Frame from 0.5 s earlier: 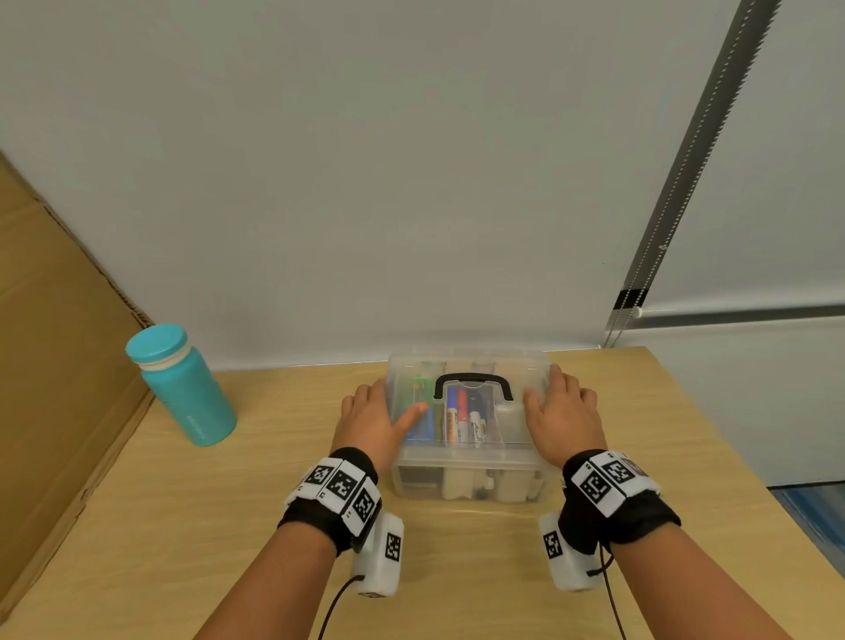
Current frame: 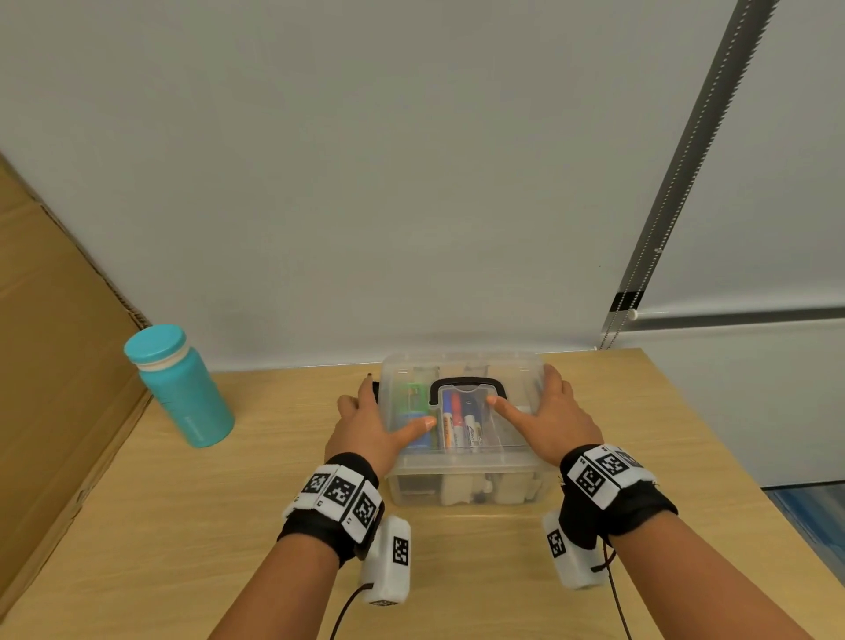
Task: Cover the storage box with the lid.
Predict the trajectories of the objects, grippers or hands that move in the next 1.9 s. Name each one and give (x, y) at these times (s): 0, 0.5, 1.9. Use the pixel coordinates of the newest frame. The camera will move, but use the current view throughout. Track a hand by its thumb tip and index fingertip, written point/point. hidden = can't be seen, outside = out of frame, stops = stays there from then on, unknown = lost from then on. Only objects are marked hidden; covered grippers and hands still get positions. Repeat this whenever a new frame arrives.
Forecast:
right hand: (490, 398)/(542, 363) (490, 399)/(540, 363) (488, 397)/(551, 382)

